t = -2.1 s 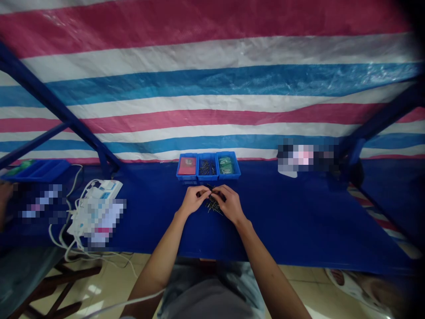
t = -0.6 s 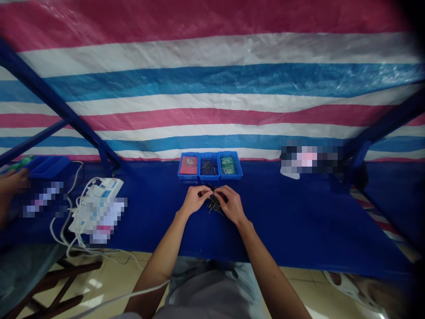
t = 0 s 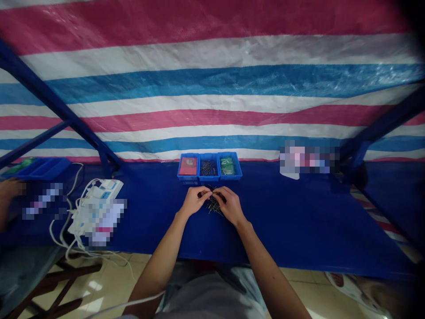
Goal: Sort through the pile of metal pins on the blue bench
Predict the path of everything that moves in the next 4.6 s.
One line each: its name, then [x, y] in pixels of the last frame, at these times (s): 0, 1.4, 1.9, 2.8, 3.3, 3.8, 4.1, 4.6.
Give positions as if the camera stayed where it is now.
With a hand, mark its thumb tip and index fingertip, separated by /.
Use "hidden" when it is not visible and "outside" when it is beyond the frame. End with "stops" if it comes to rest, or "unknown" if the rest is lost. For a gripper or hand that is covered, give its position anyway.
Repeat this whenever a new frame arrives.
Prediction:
right hand: [215, 194]/[213, 194] [216, 193]/[215, 198] [217, 192]/[219, 200] [218, 193]/[215, 194] stops

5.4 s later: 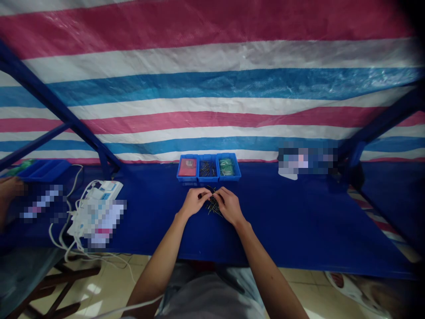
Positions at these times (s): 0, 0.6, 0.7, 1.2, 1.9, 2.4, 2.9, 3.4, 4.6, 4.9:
small metal pin: [212, 194] [213, 193] [213, 193] [212, 193] [201, 182] [204, 178] hidden hidden hidden hidden
left hand: [211, 194]/[212, 198] [212, 194]/[212, 197] [211, 193]/[212, 197] [211, 193]/[212, 196] [200, 182]/[201, 183] [203, 180]/[204, 178] [209, 189]/[211, 188] [214, 193]/[214, 194] stops
right hand: [216, 193]/[215, 199] [217, 192]/[220, 202] [217, 192]/[218, 201] [218, 192]/[216, 196] [230, 187]/[225, 187] [224, 190]/[220, 190] [226, 190]/[223, 191] [222, 190]/[220, 192] [216, 193]/[214, 194] [216, 193]/[215, 197]

